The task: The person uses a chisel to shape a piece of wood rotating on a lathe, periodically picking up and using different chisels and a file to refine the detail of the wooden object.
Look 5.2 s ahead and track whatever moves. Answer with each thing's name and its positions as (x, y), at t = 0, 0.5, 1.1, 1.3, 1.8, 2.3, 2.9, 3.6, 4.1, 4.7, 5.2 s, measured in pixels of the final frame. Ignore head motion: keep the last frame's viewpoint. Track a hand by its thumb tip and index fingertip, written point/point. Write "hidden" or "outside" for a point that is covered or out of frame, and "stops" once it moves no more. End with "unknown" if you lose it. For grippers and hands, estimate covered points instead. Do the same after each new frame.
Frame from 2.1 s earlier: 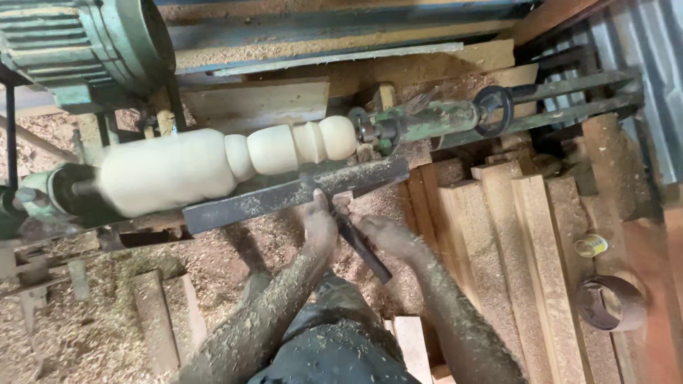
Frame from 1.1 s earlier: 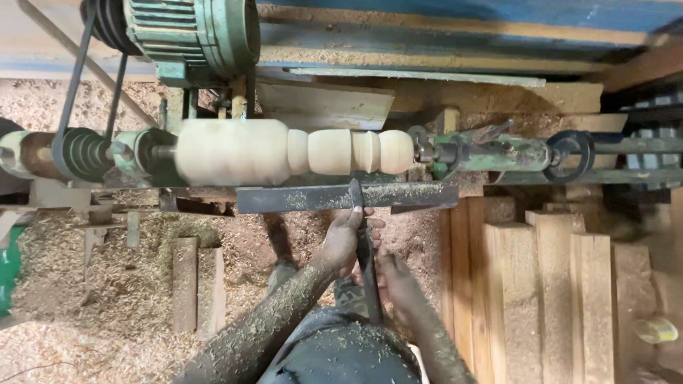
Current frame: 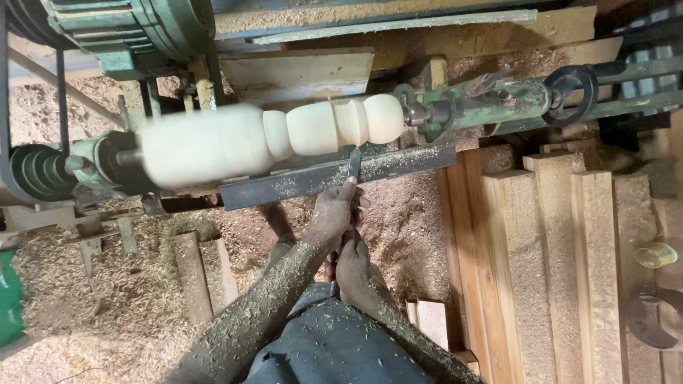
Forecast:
dark metal turning chisel: (346, 219) (349, 216) (354, 210) (357, 214) (364, 214) (384, 210) (370, 219) (360, 214) (344, 216) (348, 213) (364, 212)
left hand: (350, 181)/(361, 198) (353, 178)/(365, 195) (356, 178)/(368, 193) (356, 178)/(367, 192) (353, 175)/(373, 196) (359, 170)/(382, 182) (345, 175)/(368, 188) (346, 173)/(366, 189) (342, 173)/(359, 189) (348, 173)/(363, 189) (352, 170)/(371, 187)
right hand: (350, 229)/(335, 244) (353, 227)/(338, 243) (360, 225)/(345, 238) (363, 226)/(350, 245) (375, 221)/(362, 238) (391, 206)/(389, 228) (375, 213)/(370, 240) (366, 219)/(354, 237) (349, 220)/(335, 239) (354, 216)/(340, 238) (374, 214)/(362, 236)

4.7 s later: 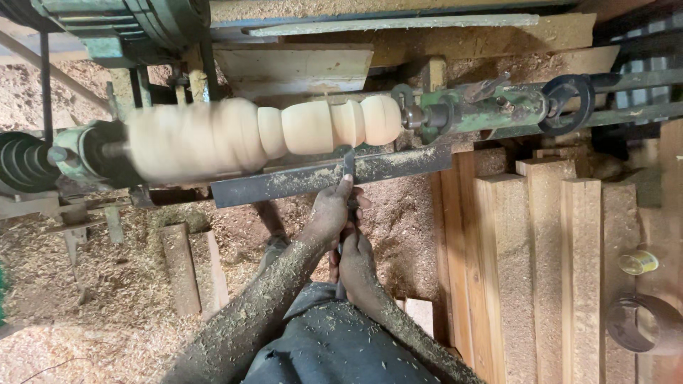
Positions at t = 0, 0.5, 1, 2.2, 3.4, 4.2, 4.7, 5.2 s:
dark metal turning chisel: (345, 219) (361, 218) (368, 223) (344, 230) (333, 230) (335, 230) (344, 226) (373, 232)
left hand: (346, 178)/(360, 194) (350, 176)/(369, 193) (348, 178)/(369, 195) (328, 187)/(348, 205) (330, 186)/(348, 202) (331, 182)/(348, 202) (333, 179)/(353, 202) (365, 199)/(381, 202)
right hand: (351, 222)/(336, 245) (371, 221)/(358, 243) (375, 220)/(368, 246) (351, 234)/(338, 254) (339, 233)/(325, 254) (338, 236)/(326, 251) (347, 230)/(336, 253) (376, 247)/(364, 256)

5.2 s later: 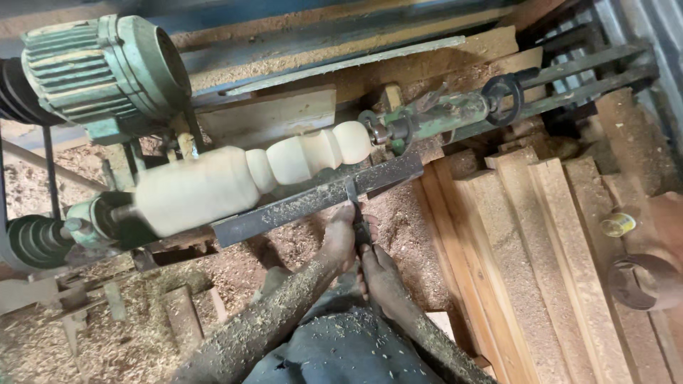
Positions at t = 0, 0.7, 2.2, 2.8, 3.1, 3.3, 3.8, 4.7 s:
dark metal turning chisel: (362, 235) (388, 217) (402, 216) (400, 216) (406, 216) (402, 213) (389, 214) (381, 219)
left hand: (349, 206)/(364, 207) (371, 188)/(387, 194) (380, 183)/(394, 185) (386, 181)/(401, 190) (375, 184)/(390, 186) (371, 181)/(384, 181) (361, 184)/(376, 189) (371, 184)/(387, 196)
right hand: (366, 248)/(357, 259) (396, 227)/(390, 242) (409, 219)/(403, 233) (405, 219)/(398, 235) (412, 213)/(409, 227) (406, 209)/(408, 232) (390, 207)/(390, 231) (382, 219)/(374, 242)

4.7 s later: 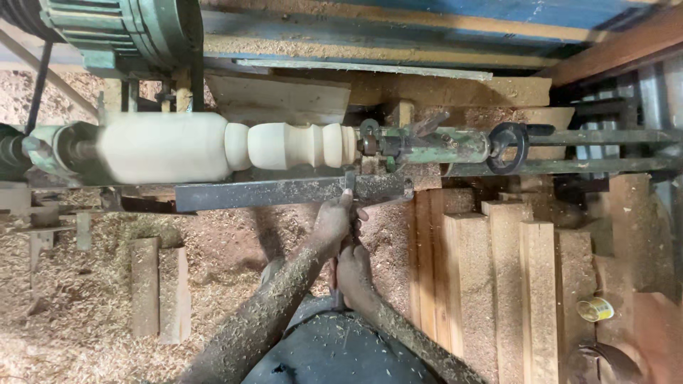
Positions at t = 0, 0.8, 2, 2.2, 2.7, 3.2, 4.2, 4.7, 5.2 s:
dark metal turning chisel: (346, 233) (363, 228) (353, 233) (349, 232) (360, 230) (393, 226) (381, 225) (375, 227) (366, 226)
left hand: (345, 193)/(359, 210) (345, 193)/(356, 199) (345, 191)/(360, 196) (345, 190)/(362, 196) (358, 188)/(373, 202) (372, 188)/(390, 198) (358, 187)/(373, 196) (355, 184)/(375, 201) (356, 186)/(373, 205)
right hand: (346, 233)/(332, 255) (367, 225)/(362, 250) (358, 236)/(347, 249) (352, 235)/(341, 252) (364, 230)/(350, 250) (398, 221)/(392, 242) (384, 219)/(383, 243) (379, 217)/(369, 243) (370, 232)/(359, 245)

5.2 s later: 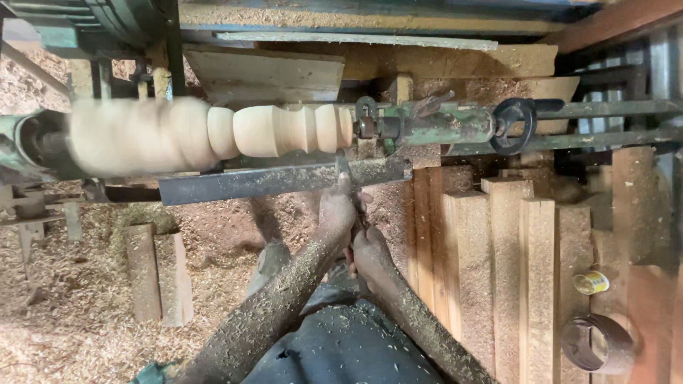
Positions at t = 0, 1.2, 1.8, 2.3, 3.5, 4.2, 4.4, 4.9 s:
dark metal turning chisel: (354, 219) (378, 215) (362, 217) (265, 274) outside outside outside outside
left hand: (343, 177)/(361, 196) (360, 174)/(377, 185) (350, 175)/(368, 192) (198, 259)/(222, 251) outside outside outside outside
right hand: (359, 225)/(348, 238) (378, 216)/(373, 236) (369, 215)/(361, 238) (298, 300)/(298, 278) outside outside outside outside

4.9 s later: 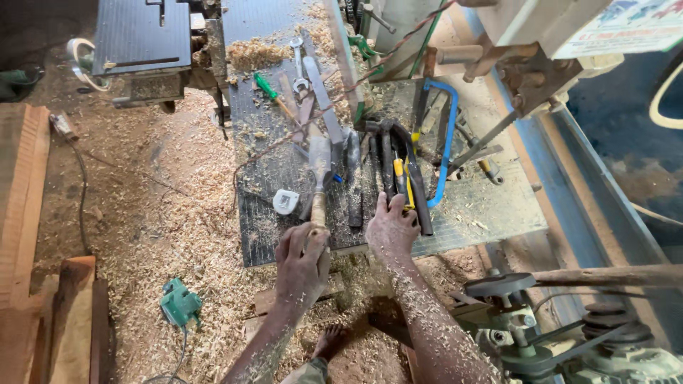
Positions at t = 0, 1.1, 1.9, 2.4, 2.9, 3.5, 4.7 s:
long flat round-tipped file: (323, 101) (349, 127) outside outside outside outside outside
wide chisel with wooden handle: (319, 188) (306, 174) (306, 174) hidden hidden hidden hidden
left hand: (330, 247)/(324, 230) (283, 205)/(269, 192) outside outside outside outside outside
right hand: (378, 219)/(386, 196) (344, 168)/(357, 158) outside outside outside outside outside

